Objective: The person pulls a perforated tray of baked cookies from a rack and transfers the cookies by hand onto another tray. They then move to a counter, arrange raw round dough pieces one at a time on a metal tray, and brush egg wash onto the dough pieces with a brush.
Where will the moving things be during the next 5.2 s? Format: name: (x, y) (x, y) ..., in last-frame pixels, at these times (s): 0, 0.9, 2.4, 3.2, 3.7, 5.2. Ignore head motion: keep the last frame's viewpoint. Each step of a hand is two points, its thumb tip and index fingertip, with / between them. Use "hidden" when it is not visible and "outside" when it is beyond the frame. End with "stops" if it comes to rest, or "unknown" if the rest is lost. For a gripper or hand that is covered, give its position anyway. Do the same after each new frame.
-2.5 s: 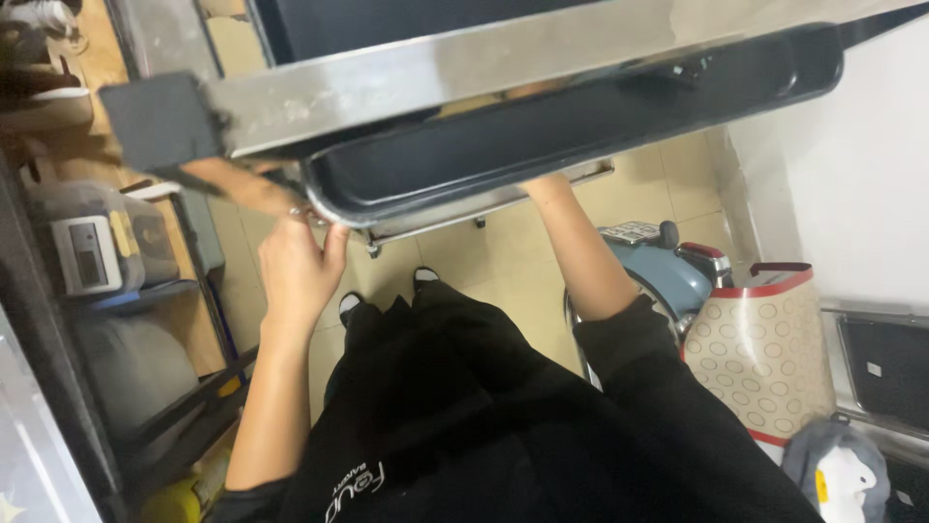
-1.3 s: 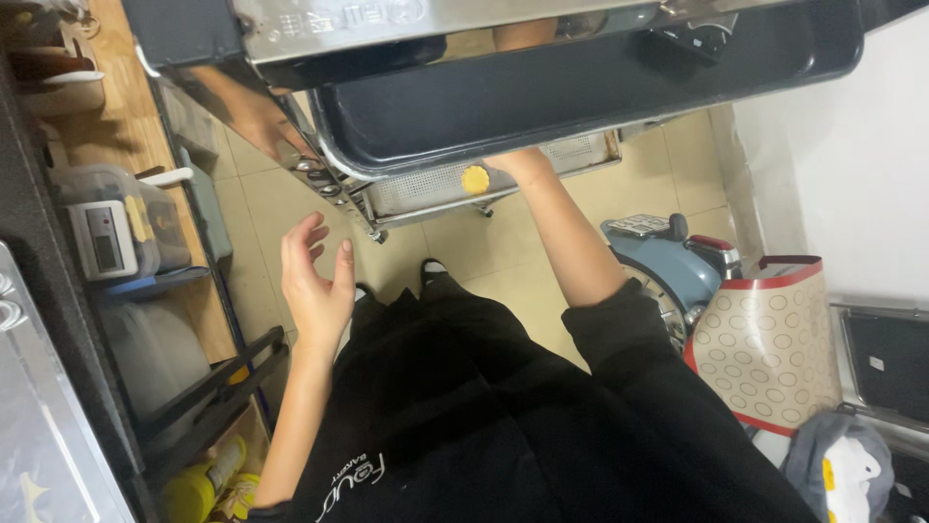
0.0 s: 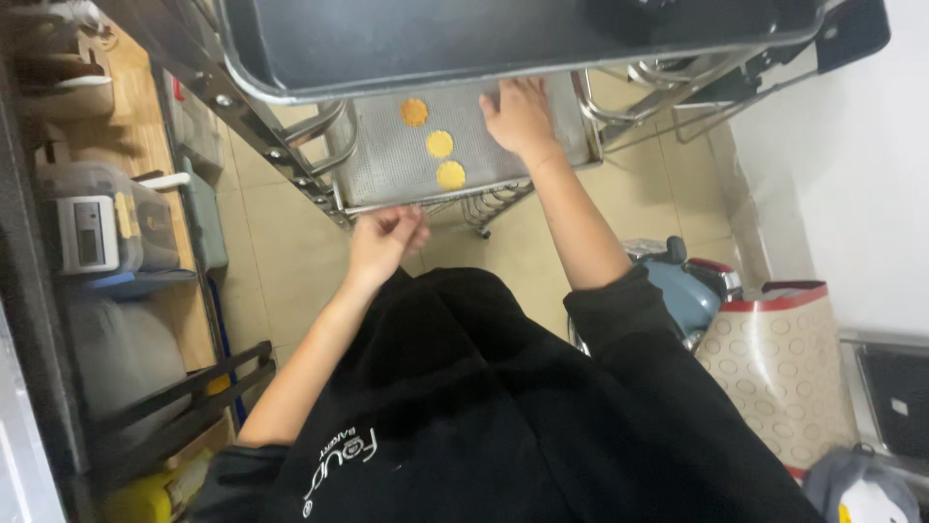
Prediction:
perforated metal tray: (464, 138) (462, 155) (460, 201) stops
left hand: (420, 205)/(426, 221) (393, 202)/(394, 201) (391, 346)/(394, 332) (357, 358)/(354, 345) (350, 354)/(352, 342) (431, 224)/(429, 197)
right hand: (477, 94)/(496, 60) (500, 175)/(502, 151) unknown

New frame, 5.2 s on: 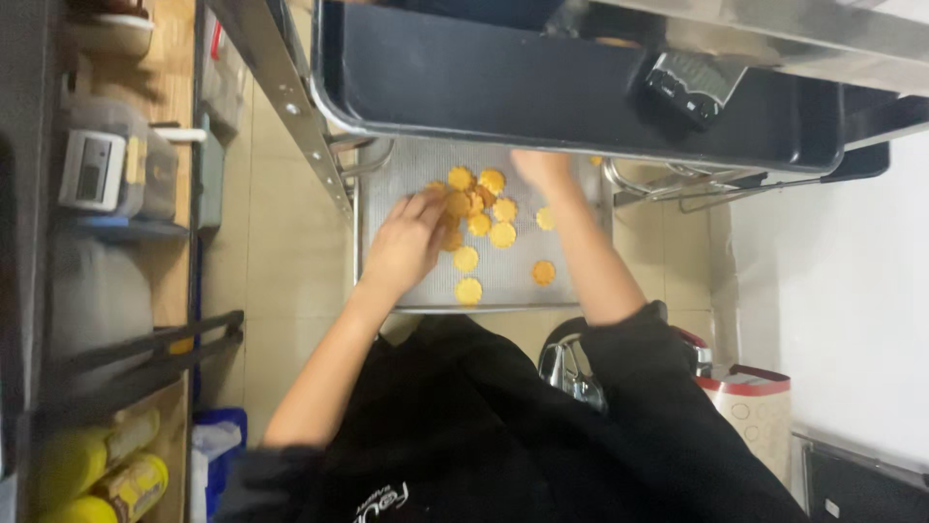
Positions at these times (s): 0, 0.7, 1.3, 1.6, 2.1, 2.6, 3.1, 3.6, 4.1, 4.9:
pale yellow fluted cookie: hidden hidden (471, 182) (469, 181) (468, 200) stops
broken browned cookie: hidden (474, 200) (458, 185) (450, 178) (437, 166) stops
left hand: (445, 228)/(449, 203) (443, 249)/(443, 221) (461, 196)/(464, 177) (464, 193)/(462, 173) (460, 195)/(460, 190) (479, 244)/(481, 228) (504, 226)/(493, 202) (493, 245)/(497, 229) (396, 266)/(392, 241) (437, 219)/(437, 199)
right hand: (499, 123)/(506, 102) (494, 221)/(483, 190) (528, 191)/(531, 188) (524, 190)/(530, 177) (496, 198)/(507, 179) (530, 241)/(532, 225) (530, 196)/(536, 177) (540, 169)/(545, 154) (549, 182)/(557, 156) (544, 166)/(545, 151)

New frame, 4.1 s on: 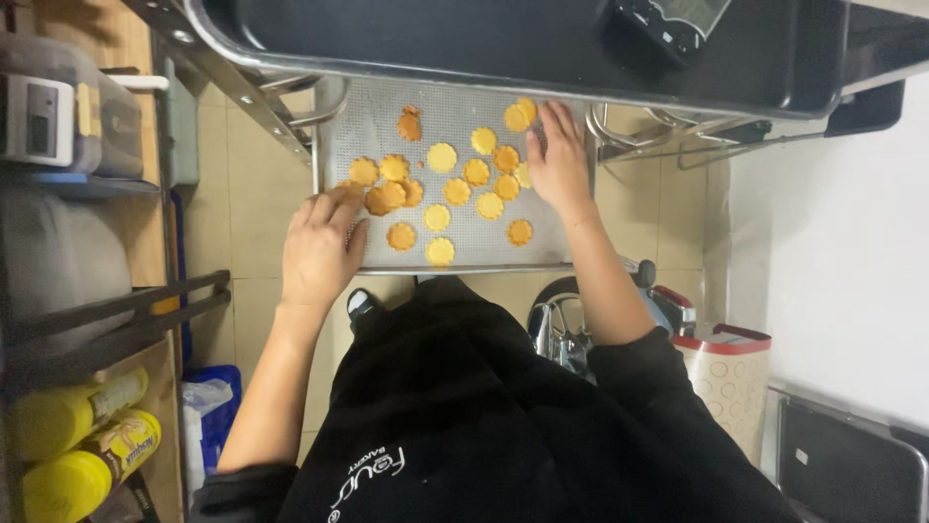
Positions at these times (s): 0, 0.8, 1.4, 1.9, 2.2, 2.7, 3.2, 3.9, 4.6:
browned fluted cookie: hidden hidden hidden hidden hidden (381, 216) (382, 208) (391, 101) (391, 101)
golden fluted cookie: (393, 169) (393, 169) (393, 169) (392, 164) (389, 163) (381, 152) (365, 149) stops
left hand: (366, 227)/(360, 201) (409, 176)/(410, 154) (383, 195)/(381, 167) (393, 220)/(386, 191) (388, 217)/(375, 192) (375, 233)/(368, 208) (382, 230)/(381, 224) (363, 218)/(346, 195) (354, 248)/(345, 231)
right hand: (533, 134)/(542, 106) (529, 117)/(530, 100) (527, 103)/(525, 96) (410, 182)/(399, 163) (407, 184)/(397, 152) (405, 159)/(411, 150) (410, 196)/(406, 194) (393, 184)/(390, 160) (425, 172)/(427, 161)

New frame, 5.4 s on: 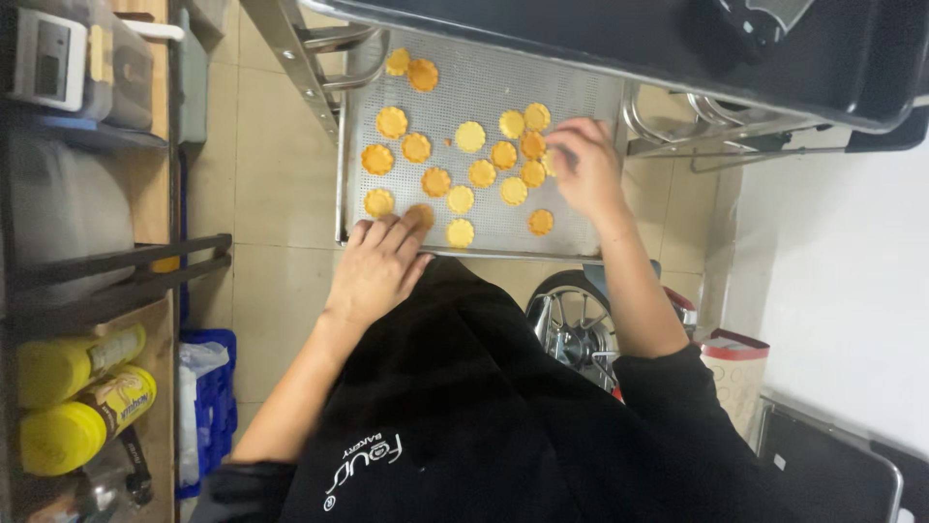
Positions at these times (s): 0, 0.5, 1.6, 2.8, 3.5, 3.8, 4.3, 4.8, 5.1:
golden fluted cookie: (541, 222) (541, 222) (541, 222) (541, 222) (541, 222) (541, 222) (541, 222) (536, 222) (518, 225)
browned fluted cookie: (422, 74) (422, 74) (422, 74) (422, 68) (424, 102) (428, 109) stops
golden fluted cookie: (392, 122) (392, 122) (392, 122) (392, 122) (391, 110) (372, 119) stops
golden fluted cookie: (379, 202) hidden (399, 176) (399, 174) (387, 185) (383, 190) (375, 197) stops
left hand: (429, 258)/(421, 227) (420, 232)/(413, 202) (412, 214)/(401, 177) (413, 225)/(410, 198) (391, 156)/(397, 118) (395, 171)/(392, 143) (496, 181)/(504, 156) (500, 157)/(506, 142) (465, 134)/(472, 126)
right hand: (552, 152)/(546, 141) (544, 145)/(550, 139) (446, 144)/(449, 138) (424, 91)/(411, 47) (443, 119)/(428, 99) (538, 140)/(534, 127) (537, 165)/(540, 155) (546, 218)/(540, 203) (529, 216)/(526, 208)

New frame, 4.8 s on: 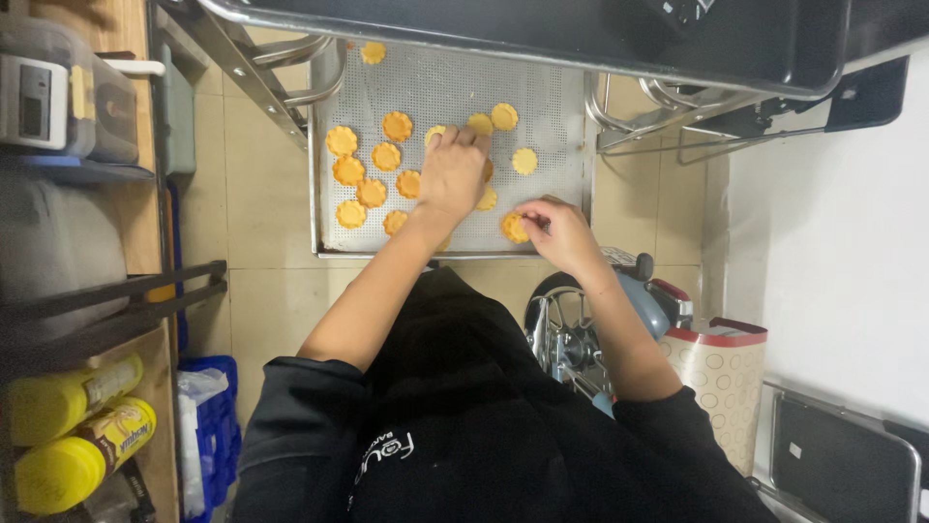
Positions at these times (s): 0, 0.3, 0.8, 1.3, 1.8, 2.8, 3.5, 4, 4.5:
golden fluted cookie: (515, 227) (499, 231) (498, 226) (491, 238) stops
pale yellow fluted cookie: (480, 125) (480, 125) (480, 125) (480, 125) (484, 134) (541, 147) stops
pale yellow fluted cookie: (486, 198) (486, 198) (486, 198) (494, 200) (514, 206) (514, 206) (514, 206) (514, 206) (544, 213)
pale yellow fluted cookie: (524, 160) (524, 160) (524, 160) (524, 160) (522, 165) (553, 165) (572, 156) stops
left hand: (475, 165)/(480, 150) (438, 146)/(443, 137) (415, 143)/(417, 138) (477, 166)/(468, 157) (478, 146)/(475, 121) (427, 235)/(414, 232) (495, 201)/(489, 200) (490, 214)/(487, 204) (433, 182)/(431, 174)
right hand: (524, 222)/(518, 208) (508, 221)/(505, 213) (503, 218)/(503, 208) (498, 205)/(508, 191) (517, 178)/(533, 157) (551, 186)/(563, 167) (575, 203)/(577, 188) (553, 222)/(558, 197) (549, 224)/(540, 206)

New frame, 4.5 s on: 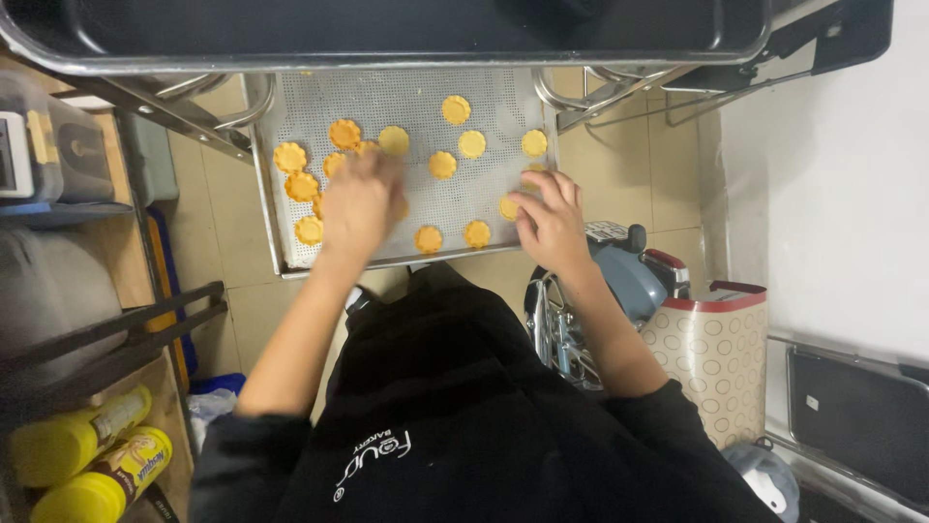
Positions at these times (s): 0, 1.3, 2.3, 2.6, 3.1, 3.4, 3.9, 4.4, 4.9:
golden fluted cookie: (478, 232) (478, 232) (478, 232) (478, 232) (430, 177) (386, 154) stops
golden fluted cookie: (456, 109) (456, 109) (456, 109) (456, 109) (456, 109) (454, 106) (411, 153) stops
pale yellow fluted cookie: (511, 206) (532, 206) stops
left hand: (396, 188)/(393, 180) (419, 181)/(417, 166) (424, 274)/(415, 238) (418, 262)/(408, 223) (422, 229)/(406, 187) (415, 239)/(402, 199) (373, 267)/(365, 245) (342, 280)/(331, 260) (312, 193)/(305, 163)
right hand: (521, 216)/(509, 199) (524, 218)/(526, 191) (444, 226)/(434, 203) (479, 239)/(472, 219) (432, 199)/(427, 175) (433, 166)/(427, 142) (440, 168)/(444, 131) (443, 227)/(441, 194) (416, 164)/(400, 140)

